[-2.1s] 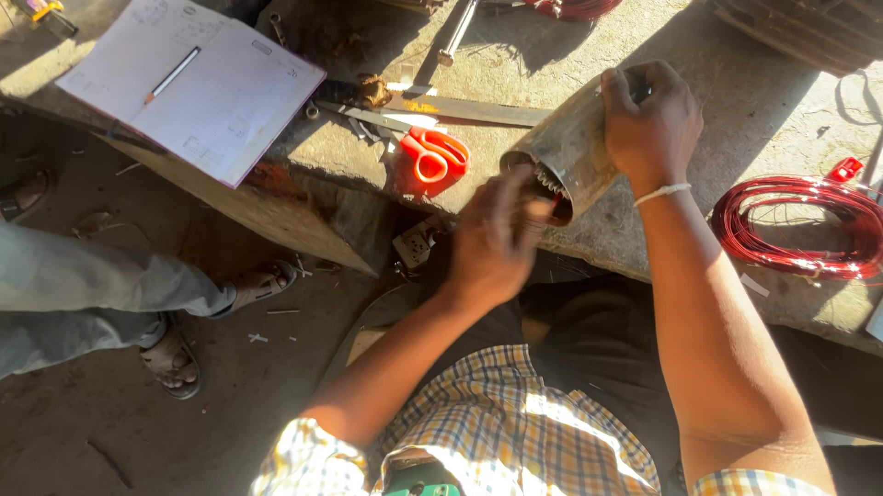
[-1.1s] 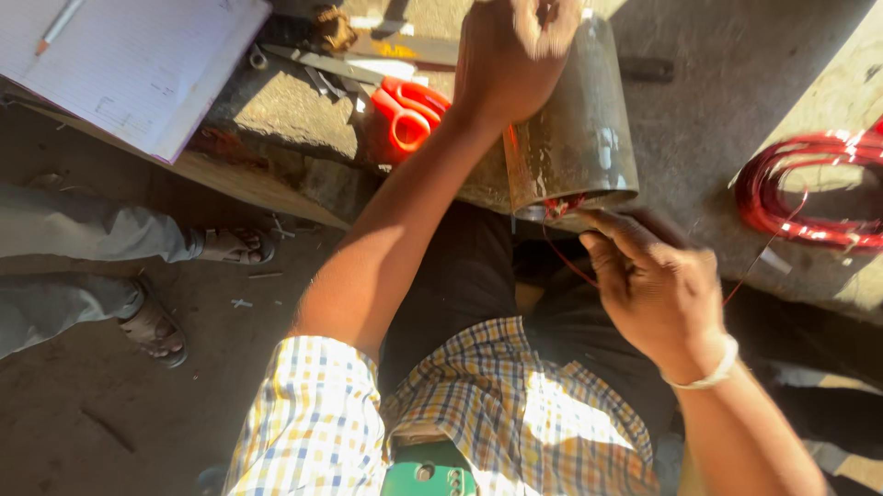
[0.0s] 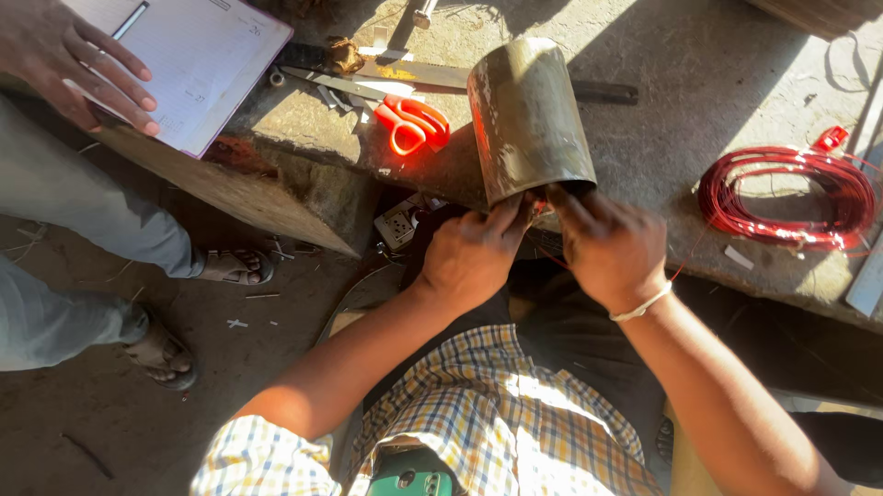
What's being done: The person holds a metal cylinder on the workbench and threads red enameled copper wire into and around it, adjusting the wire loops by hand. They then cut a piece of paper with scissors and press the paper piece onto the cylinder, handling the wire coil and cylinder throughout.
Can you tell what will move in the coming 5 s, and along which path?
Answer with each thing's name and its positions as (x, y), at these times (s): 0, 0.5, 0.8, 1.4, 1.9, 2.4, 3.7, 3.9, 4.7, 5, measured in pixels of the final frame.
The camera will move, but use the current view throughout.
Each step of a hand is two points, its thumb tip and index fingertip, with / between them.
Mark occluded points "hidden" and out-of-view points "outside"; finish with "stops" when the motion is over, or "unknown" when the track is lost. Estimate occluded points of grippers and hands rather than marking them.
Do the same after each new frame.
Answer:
metal cylinder (motor stator): (530, 121) (541, 120) (545, 122) (548, 124) (548, 118) (549, 103) (546, 117) (557, 110) (548, 92) (546, 92)
left hand: (509, 240)/(523, 200) (537, 247)/(534, 211) (532, 220)/(546, 190) (519, 224)/(546, 194) (523, 215)/(537, 192) (531, 199)/(538, 186) (508, 194)/(495, 148) (526, 171)/(494, 115) (538, 159)/(513, 134) (532, 153)/(510, 121)
right hand: (569, 215)/(549, 187) (552, 235)/(543, 182) (574, 212)/(559, 167) (556, 221)/(547, 176) (544, 216)/(542, 170) (563, 188)/(557, 147) (622, 172)/(643, 159) (602, 166)/(592, 149) (557, 154)/(580, 157) (554, 147)/(575, 143)

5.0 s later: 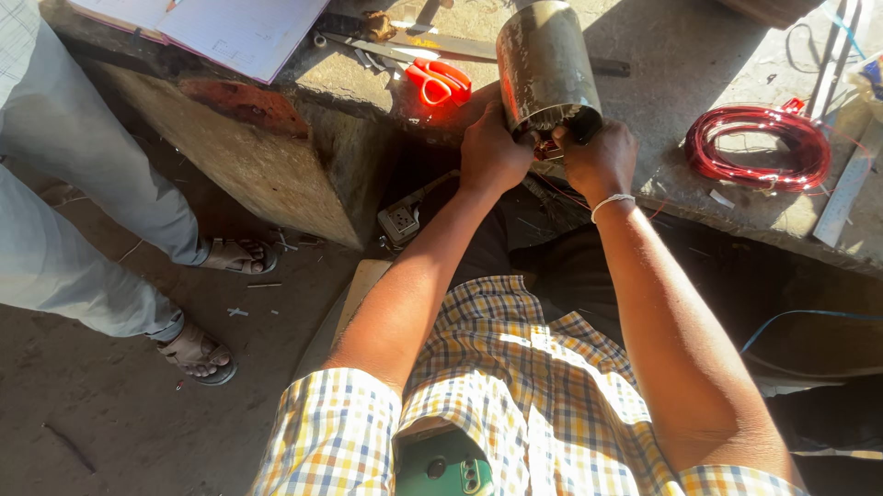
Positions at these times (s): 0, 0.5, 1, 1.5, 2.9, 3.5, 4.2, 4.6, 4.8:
metal cylinder (motor stator): (548, 73) (543, 72) (535, 117) (504, 133) (558, 156) (550, 151) (488, 116) (474, 101) (473, 102)
left hand: (534, 131)/(514, 103) (534, 130)/(509, 96) (535, 15)/(517, 20) (484, 38)/(476, 50) (500, 117)/(526, 88) (484, 130)/(517, 88) (463, 73)/(463, 48) (452, 65)/(455, 55) (448, 73)/(450, 61)
right hand: (553, 127)/(571, 126) (552, 122)/(573, 118) (576, 139)/(572, 114) (524, 170)/(533, 151) (600, 214)/(597, 184) (583, 192)/(595, 158) (548, 146)/(568, 94) (537, 122)/(547, 66) (532, 122)/(551, 74)

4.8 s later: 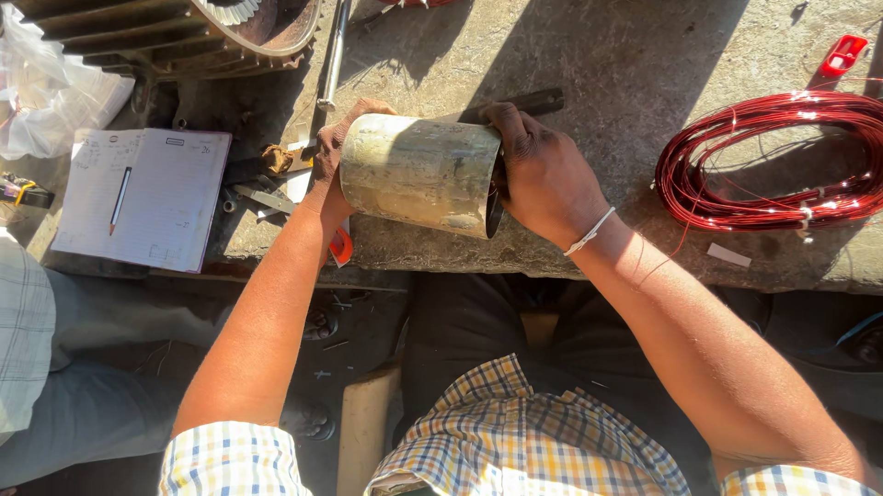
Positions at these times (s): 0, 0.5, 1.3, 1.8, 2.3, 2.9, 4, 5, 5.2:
metal cylinder (motor stator): (419, 175) (444, 170) (439, 173) (458, 166) (502, 140) (524, 139) (510, 104) (515, 100) (518, 123)
left hand: (394, 139)/(392, 125) (402, 129)/(407, 122) (397, 130)/(407, 121) (432, 165)/(428, 96) (425, 136)/(439, 121) (449, 319)/(452, 276) (457, 102)/(463, 66) (390, 49)/(376, 22) (278, 203)/(258, 68)
right hand: (494, 168)/(490, 116) (551, 160)/(548, 149) (514, 195)/(509, 180) (535, 199)/(527, 185) (539, 210)/(557, 209) (544, 210)/(552, 199) (575, 110)/(572, 60) (568, 117)/(581, 80) (573, 134)/(590, 94)

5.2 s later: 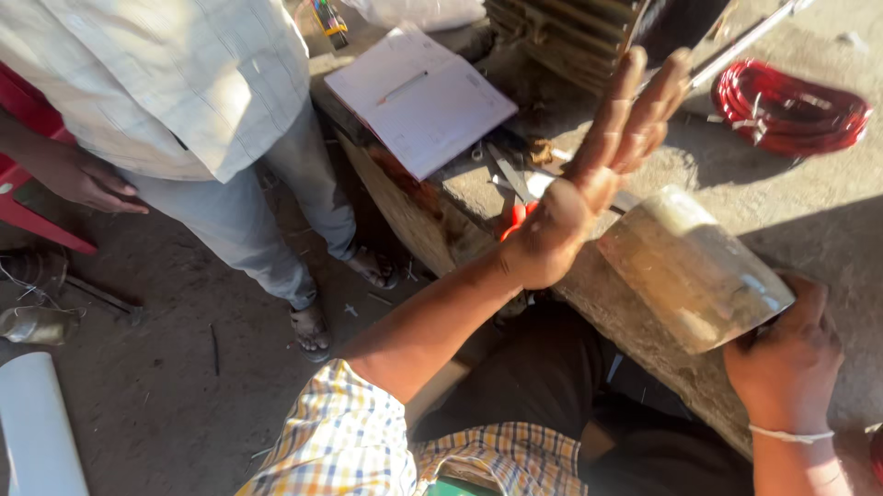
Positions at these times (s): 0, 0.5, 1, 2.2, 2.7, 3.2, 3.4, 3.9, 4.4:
metal cylinder (motor stator): (693, 269) (712, 253) (711, 254) (721, 267) (681, 274) (687, 288) (689, 289) (684, 270) (696, 273)
left hand: (549, 192)/(607, 88) (669, 170)/(676, 168) (630, 225)/(634, 227) (202, 142)/(78, 72) unknown
right hand: (734, 315)/(781, 299) (736, 292)/(784, 278) (726, 280)/(770, 261) (727, 296)/(783, 278) (712, 313)/(765, 284) (705, 313)/(753, 277) (706, 310)/(756, 276) (716, 307)/(771, 278) (731, 313)/(783, 275)

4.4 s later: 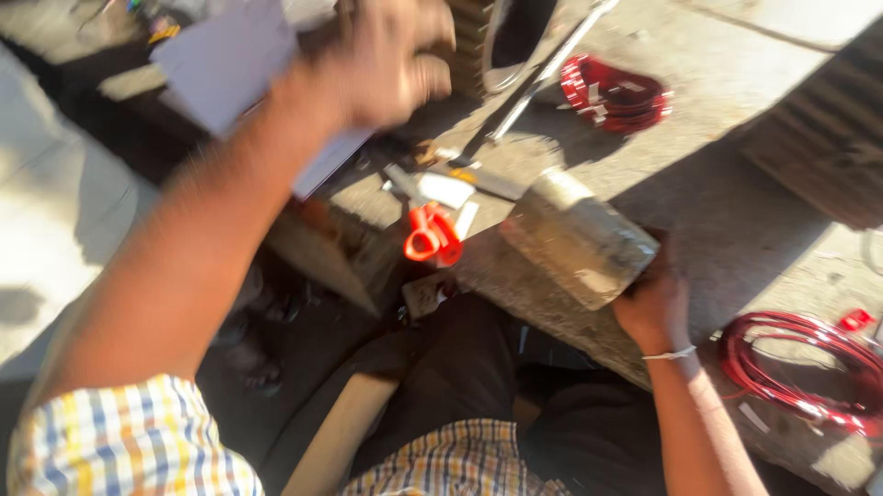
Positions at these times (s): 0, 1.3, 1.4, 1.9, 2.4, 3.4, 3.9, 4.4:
metal cylinder (motor stator): (579, 237) (527, 251) (535, 253) (558, 248) stops
red copper wire coil: (806, 369) (806, 369) (806, 369) (806, 369) (761, 352) (826, 338) (769, 361) (746, 333)
left hand: (487, 104)/(476, 51) (474, 213)/(471, 199) (475, 212)/(471, 195) outside (728, 384)/(738, 382) (762, 362)/(787, 351) (796, 365)/(798, 383) (766, 337)/(787, 357)
right hand: (610, 265)/(639, 225) (598, 288)/(582, 274) (604, 289)/(588, 263) (570, 447)/(588, 432) (537, 437)/(539, 419) (719, 377)/(725, 354) (678, 387)/(687, 387) (668, 370)/(678, 365)

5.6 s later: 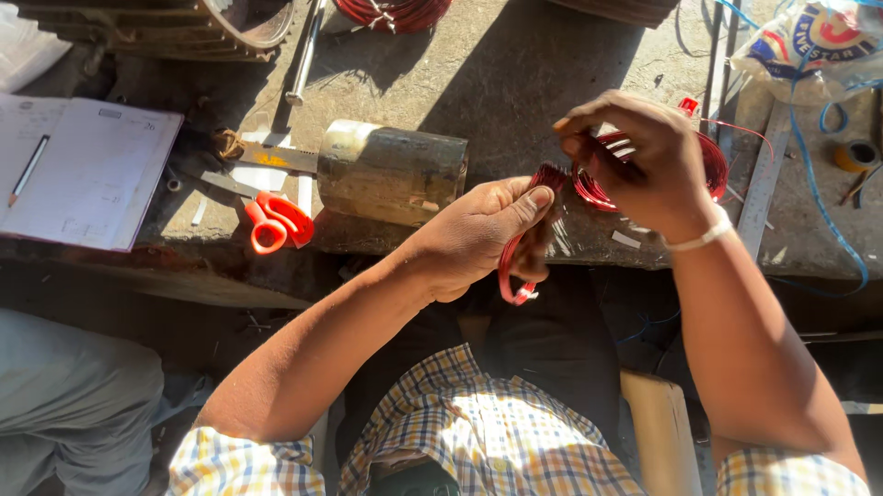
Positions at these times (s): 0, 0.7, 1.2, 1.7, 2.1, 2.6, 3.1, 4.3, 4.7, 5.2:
red copper wire coil: (530, 234) (600, 241) (541, 240) (541, 208) (561, 198) (507, 222) (552, 235) (492, 151) (449, 146) (520, 242)
left hand: (549, 184)/(558, 219) (562, 323)/(573, 314) (587, 342)/(628, 247) (635, 251)/(664, 171) (593, 212)/(632, 186) (544, 226)/(626, 223) (544, 258)/(601, 233) (569, 202)/(608, 192) (531, 216)/(566, 168) (562, 348)/(631, 280)
right hand: (579, 150)/(564, 133) (541, 293)/(648, 167) (516, 280)/(530, 227) (554, 235)/(583, 183) (593, 227)/(639, 199) (688, 258)/(625, 165) (791, 231)/(691, 185) (606, 288)/(571, 212) (574, 232)/(628, 170) (673, 250)/(647, 206)

